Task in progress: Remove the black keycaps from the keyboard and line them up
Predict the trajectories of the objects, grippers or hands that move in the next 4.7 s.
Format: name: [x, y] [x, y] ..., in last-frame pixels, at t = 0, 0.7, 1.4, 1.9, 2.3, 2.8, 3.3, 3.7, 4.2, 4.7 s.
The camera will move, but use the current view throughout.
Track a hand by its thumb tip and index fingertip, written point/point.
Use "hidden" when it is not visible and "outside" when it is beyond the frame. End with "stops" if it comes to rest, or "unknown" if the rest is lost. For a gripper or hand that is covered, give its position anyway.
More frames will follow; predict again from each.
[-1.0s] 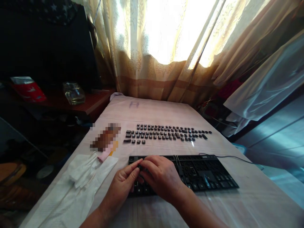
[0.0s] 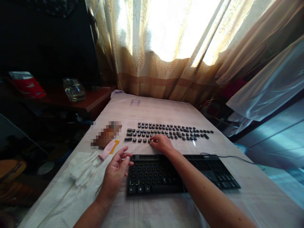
wire keycap puller: [183, 183] [183, 183] [194, 180] [194, 180] [217, 160] [197, 164] [187, 164] [182, 167] [181, 168] [184, 168]
left hand: [131, 156]/[128, 148] [132, 156]/[128, 148] [131, 156]/[127, 147] [132, 157]/[128, 148] [132, 156]/[127, 148] [132, 155]/[128, 149] [133, 156]/[130, 150] [133, 156]/[130, 150] [136, 160]/[133, 152] [141, 163]/[140, 153]
right hand: [151, 143]/[150, 140] [163, 146]/[160, 146] [188, 171]/[176, 169] [189, 170]/[182, 168] [191, 153]/[185, 147] [175, 169]/[174, 165] [174, 170]/[170, 167] [171, 176]/[166, 178] [170, 174]/[168, 175] [174, 170]/[173, 168]

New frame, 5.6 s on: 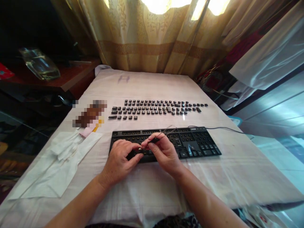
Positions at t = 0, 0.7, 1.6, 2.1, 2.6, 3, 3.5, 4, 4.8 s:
wire keycap puller: [156, 139] [158, 133] [159, 145] [159, 145] [159, 145] [159, 145] [159, 145] [159, 145] [159, 140]
black keycap: [141, 149] [135, 146] [134, 144] [131, 139] [141, 117] stops
left hand: [142, 153]/[141, 149] [134, 149]/[135, 145] [132, 148]/[136, 142] [127, 144]/[131, 136] [113, 135]/[115, 130] [114, 135]/[117, 131] stops
right hand: [149, 144]/[150, 141] [158, 137]/[151, 133] [141, 148]/[137, 141] [134, 138]/[132, 137] [143, 119]/[142, 117] [142, 120]/[141, 118] [142, 119]/[142, 118] [155, 121]/[153, 123] [170, 134]/[166, 136]

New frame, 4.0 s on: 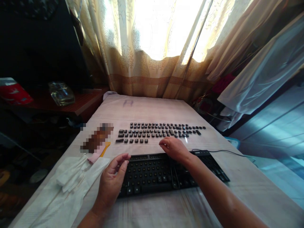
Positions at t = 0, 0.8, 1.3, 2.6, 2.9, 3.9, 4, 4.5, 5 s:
wire keycap puller: [173, 170] [171, 167] [191, 157] [161, 173] [163, 172] [178, 163] [178, 162] [171, 152] [170, 152]
black keycap: hidden hidden hidden hidden hidden [165, 178] [165, 177] [159, 162] [148, 158]
left hand: [127, 161]/[127, 156] [127, 162]/[127, 156] [127, 162]/[127, 155] [128, 162]/[128, 156] [126, 163]/[127, 156] [134, 168]/[132, 156] [136, 168]/[134, 157] [161, 167]/[161, 162] [150, 162]/[151, 155]
right hand: [161, 144]/[159, 146] [178, 159]/[173, 161] [177, 157]/[177, 156] [157, 176]/[159, 178] [159, 174]/[160, 177] [168, 166]/[166, 169] [168, 166]/[165, 169] [163, 157]/[160, 160] [165, 154]/[160, 150]

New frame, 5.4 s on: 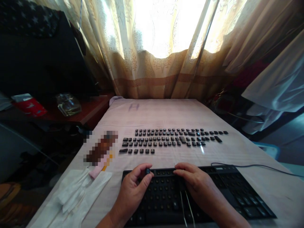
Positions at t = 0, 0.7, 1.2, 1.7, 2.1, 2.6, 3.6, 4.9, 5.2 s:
black keycap: [148, 172] [159, 181] [160, 181] [165, 150] [161, 150] [159, 150] stops
left hand: [151, 174]/[151, 167] [161, 187]/[159, 182] [155, 182]/[154, 178] [118, 154]/[121, 158] [123, 155]/[125, 159] stops
right hand: [186, 174]/[172, 173] [162, 187]/[156, 179] [167, 182]/[162, 178] [168, 152]/[165, 151] [165, 151]/[162, 150] [162, 152]/[160, 150] [162, 152]/[159, 150] [171, 154]/[167, 154] [183, 172]/[175, 170]

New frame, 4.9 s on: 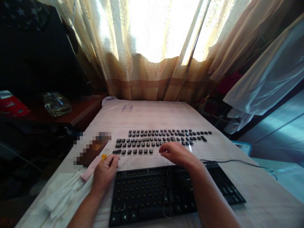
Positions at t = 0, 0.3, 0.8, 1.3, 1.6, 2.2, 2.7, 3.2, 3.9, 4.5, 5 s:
wire keycap puller: [169, 189] [169, 189] [165, 183] [174, 185] [191, 170] [173, 180] [169, 186] [170, 184] [180, 167] [171, 179] [167, 185]
left hand: [118, 157]/[118, 161] [118, 157]/[119, 161] [119, 157]/[119, 162] [119, 158]/[119, 162] [119, 158]/[119, 162] [120, 158]/[120, 160] [120, 158]/[120, 161] [131, 166]/[131, 169] stops
right hand: [162, 153]/[159, 154] [173, 169]/[166, 169] [178, 179]/[163, 169] [180, 180]/[174, 175] [185, 170]/[180, 165] [168, 190]/[167, 184] [167, 191]/[165, 193] [167, 189]/[167, 192] [179, 170]/[174, 164] [171, 180]/[167, 178] [157, 203]/[157, 202]

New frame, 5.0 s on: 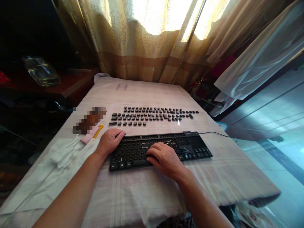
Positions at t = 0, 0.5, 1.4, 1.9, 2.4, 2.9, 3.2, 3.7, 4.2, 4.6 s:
black keycap: [150, 155] [150, 154] [146, 154] [142, 154] [152, 127] [150, 124] stops
right hand: [147, 157]/[148, 157] [153, 153]/[150, 154] [147, 157]/[145, 153] [142, 156]/[142, 155] [152, 128]/[151, 128] [150, 125]/[149, 124] stops

